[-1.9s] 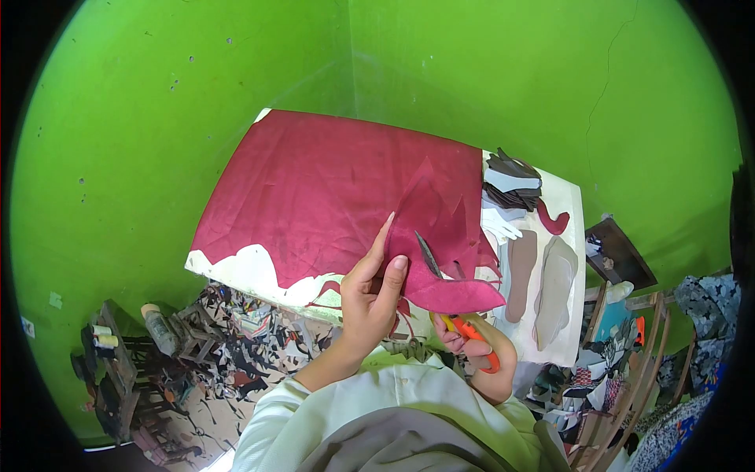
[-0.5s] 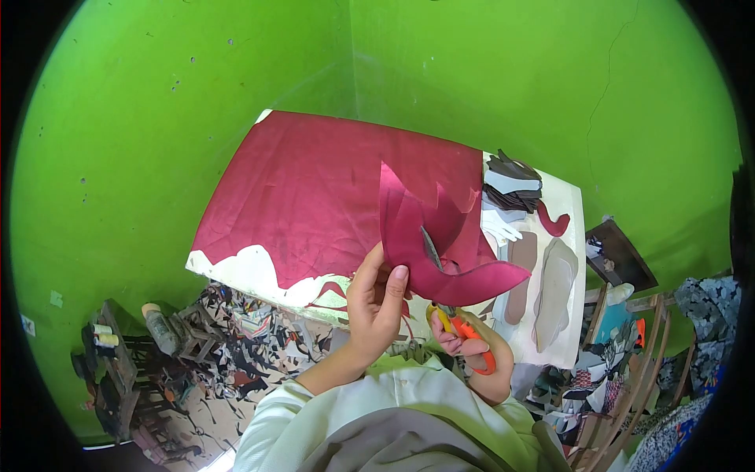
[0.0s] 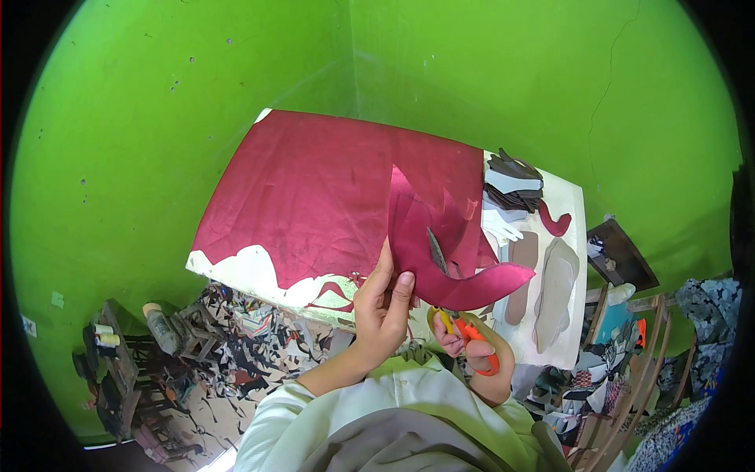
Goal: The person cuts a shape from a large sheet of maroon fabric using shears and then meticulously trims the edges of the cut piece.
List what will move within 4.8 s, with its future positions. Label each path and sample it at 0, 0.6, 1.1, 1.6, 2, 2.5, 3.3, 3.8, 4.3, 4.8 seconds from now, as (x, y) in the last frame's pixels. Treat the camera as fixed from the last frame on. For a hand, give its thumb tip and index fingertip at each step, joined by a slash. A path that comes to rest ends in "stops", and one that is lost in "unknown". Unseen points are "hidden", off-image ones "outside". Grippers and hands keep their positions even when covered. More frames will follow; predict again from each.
curved maroon fabric piece: (429, 274) (433, 276) (421, 276) (423, 285) (418, 285) (415, 285) (420, 287) (422, 292) (418, 299) (417, 300)
left hand: (408, 275)/(389, 232) (416, 280)/(393, 236) (399, 261)/(392, 234) (401, 270)/(404, 243) (397, 269)/(403, 245) (398, 268)/(400, 238) (399, 269)/(382, 224) (405, 275)/(390, 229) (404, 280)/(396, 237) (402, 281)/(400, 241)
right hand: (453, 324)/(435, 319) (454, 334)/(436, 328) (464, 327)/(439, 327) (457, 335)/(443, 329) (450, 349)/(443, 326) (456, 342)/(443, 327) (449, 354)/(444, 327) (463, 335)/(442, 330) (470, 340)/(455, 327) (472, 335)/(457, 322)

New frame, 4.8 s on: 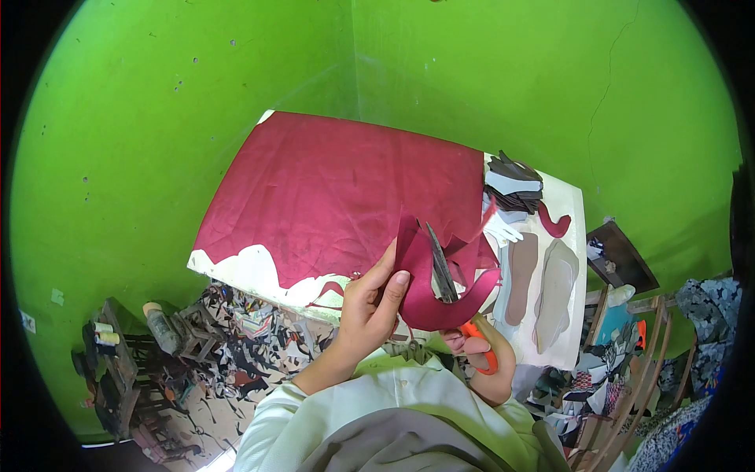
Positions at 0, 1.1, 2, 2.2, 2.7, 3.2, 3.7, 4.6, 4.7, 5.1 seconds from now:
curved maroon fabric piece: (419, 295) (424, 300) (407, 294) (405, 292) (406, 289) (405, 295) (404, 297) (408, 299) (408, 298) (414, 278)
left hand: (404, 276)/(402, 237) (417, 281)/(415, 240) (400, 258)/(409, 251) (401, 254)/(407, 251) (407, 260)/(406, 260) (407, 265)/(406, 262) (401, 266)/(402, 265) (412, 271)/(410, 265) (410, 271)/(410, 263) (419, 256)/(412, 259)
right hand: (472, 331)/(458, 319) (467, 333)/(448, 326) (465, 338)/(461, 324) (464, 330)/(455, 324) (469, 316)/(452, 321) (476, 323)/(453, 316) (473, 328)/(456, 314) (467, 328)/(447, 310) (466, 329)/(446, 311) (460, 304)/(440, 311)

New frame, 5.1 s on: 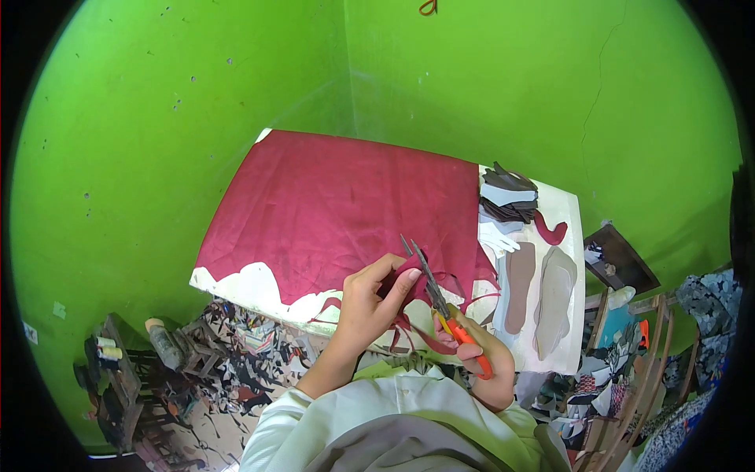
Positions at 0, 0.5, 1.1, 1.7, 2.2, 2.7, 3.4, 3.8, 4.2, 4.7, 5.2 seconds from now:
shears with orange and yellow handles: (442, 308) (461, 297) (437, 290) (403, 294) (381, 282) (372, 274) (367, 275) (371, 275) (382, 256) (436, 250) (503, 238)
curved maroon fabric piece: (410, 293) (431, 273) (396, 260) (342, 243) (329, 252) (326, 242) (327, 242) (331, 246) (339, 235) (342, 224) (395, 242)
left hand: (415, 271)/(409, 274) (430, 255)/(432, 255) (396, 239)/(402, 239) (336, 215)/(344, 214) (323, 227)/(331, 223) (320, 217)/(328, 214) (325, 220)/(335, 216) (329, 222)/(338, 220) (338, 217)/(347, 217) (343, 197)/(353, 198) (393, 217)/(386, 189)
right hand: (457, 316)/(438, 323) (468, 330)/(449, 305) (441, 324)/(420, 303) (399, 327)/(398, 316) (390, 295)/(376, 301) (367, 312)/(368, 293) (369, 302)/(368, 296) (368, 306)/(370, 298) (372, 289)/(379, 289) (421, 279)/(422, 273) (454, 257)/(477, 265)

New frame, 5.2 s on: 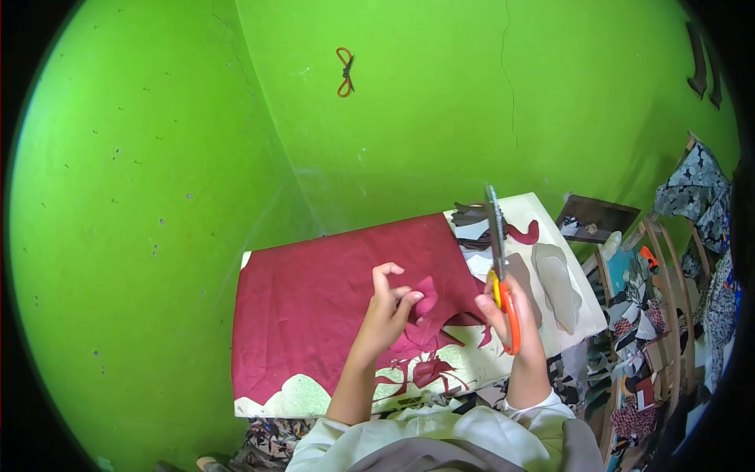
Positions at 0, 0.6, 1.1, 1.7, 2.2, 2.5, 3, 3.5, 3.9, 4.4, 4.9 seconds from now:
shears with orange and yellow handles: (499, 270) (549, 234) (530, 252) (470, 320) (447, 334) (441, 339) (433, 344) stops
curved maroon fabric piece: (425, 309) (484, 262) (453, 263) (397, 272) (378, 286) (373, 289) (359, 290) (349, 292) stops
left hand: (415, 293)/(401, 275) (467, 297)/(456, 289) (473, 285)/(462, 272) (421, 286)/(409, 278) (407, 301)/(391, 313) (402, 305)/(381, 315) (388, 310)/(374, 307) (379, 311)/(356, 279) (380, 314)/(362, 290) (365, 308)/(364, 310) (371, 309)/(374, 317)
right hand: (475, 299)/(490, 296) (509, 260)/(524, 252) (493, 283)/(508, 274) (481, 319)/(462, 335) (447, 335)/(440, 345) (438, 361)/(433, 352) (439, 374)/(426, 358) (434, 374)/(424, 363) (435, 364)/(424, 362) (437, 346)/(429, 366) (440, 351)/(427, 366)

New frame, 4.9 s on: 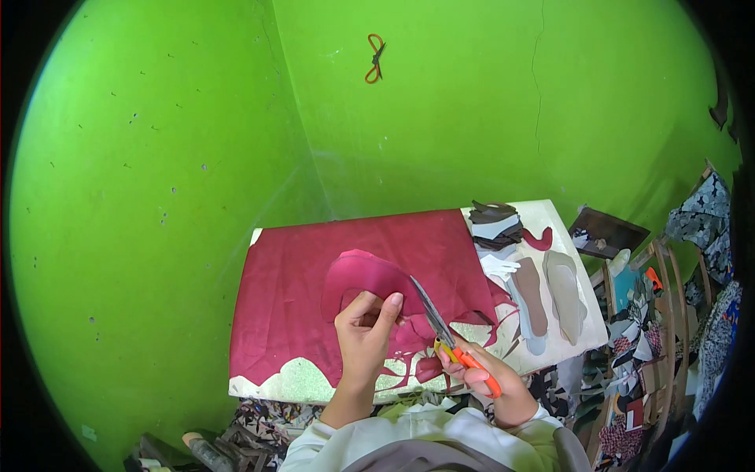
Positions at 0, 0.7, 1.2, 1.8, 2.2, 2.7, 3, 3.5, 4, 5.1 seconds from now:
shears with orange and yellow handles: (447, 337) (448, 336) (449, 335) (450, 337) (449, 334) (450, 335) (453, 337) (459, 341) (461, 344) (453, 348)
curved maroon fabric piece: (374, 276) (377, 278) (379, 278) (383, 282) (380, 280) (386, 277) (386, 276) (390, 281) (394, 286) (384, 288)
left hand: (398, 295)/(399, 304) (403, 298)/(404, 307) (405, 299)/(406, 307) (409, 303)/(408, 311) (409, 302)/(407, 315) (397, 293)/(398, 313) (402, 294)/(406, 308) (408, 299)/(413, 313) (412, 307)/(414, 320) (396, 299)/(402, 313)
right hand: (456, 345)/(440, 360) (451, 357)/(444, 359) (450, 350)/(444, 358) (458, 341)/(447, 360) (467, 339)/(446, 359) (471, 338)/(448, 357) (463, 345)/(447, 360) (459, 367)/(452, 366) (463, 365)/(454, 367) (463, 351)/(446, 371)

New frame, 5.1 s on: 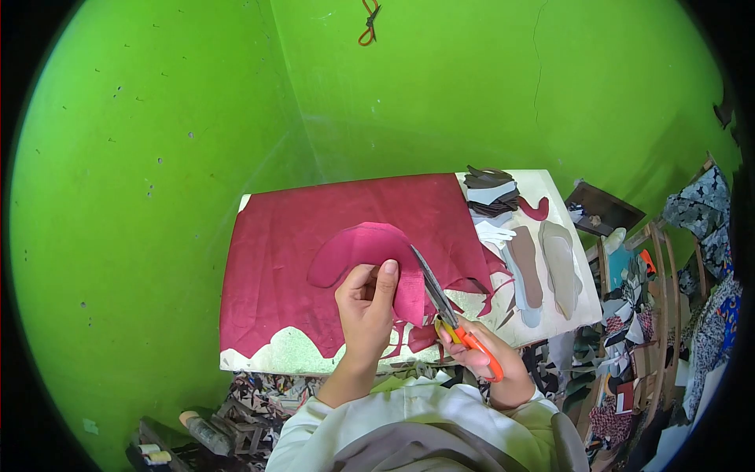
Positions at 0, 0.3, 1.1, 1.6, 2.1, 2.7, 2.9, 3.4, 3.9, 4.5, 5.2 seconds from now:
curved maroon fabric piece: (376, 248) (379, 255) (387, 259) (397, 257) (402, 255) (409, 260) (407, 257) (412, 263) (412, 264) (410, 274) (409, 277)
left hand: (389, 261)/(396, 277) (398, 270)/(405, 281) (404, 272)/(410, 287) (411, 272)/(410, 278) (417, 268)/(412, 287) (424, 277)/(413, 294) (419, 273)/(409, 291) (411, 270)/(408, 283) (413, 270)/(412, 283) (410, 280)/(410, 292) (409, 289)/(403, 304)
right hand: (461, 321)/(442, 342) (462, 324)/(445, 341) (455, 337)/(449, 343) (460, 322)/(449, 334) (462, 343)/(455, 335) (475, 339)/(453, 332) (468, 333)/(452, 331) (465, 331)/(451, 335) (458, 340)/(452, 341) (457, 335)/(450, 337) (453, 345)/(449, 341)

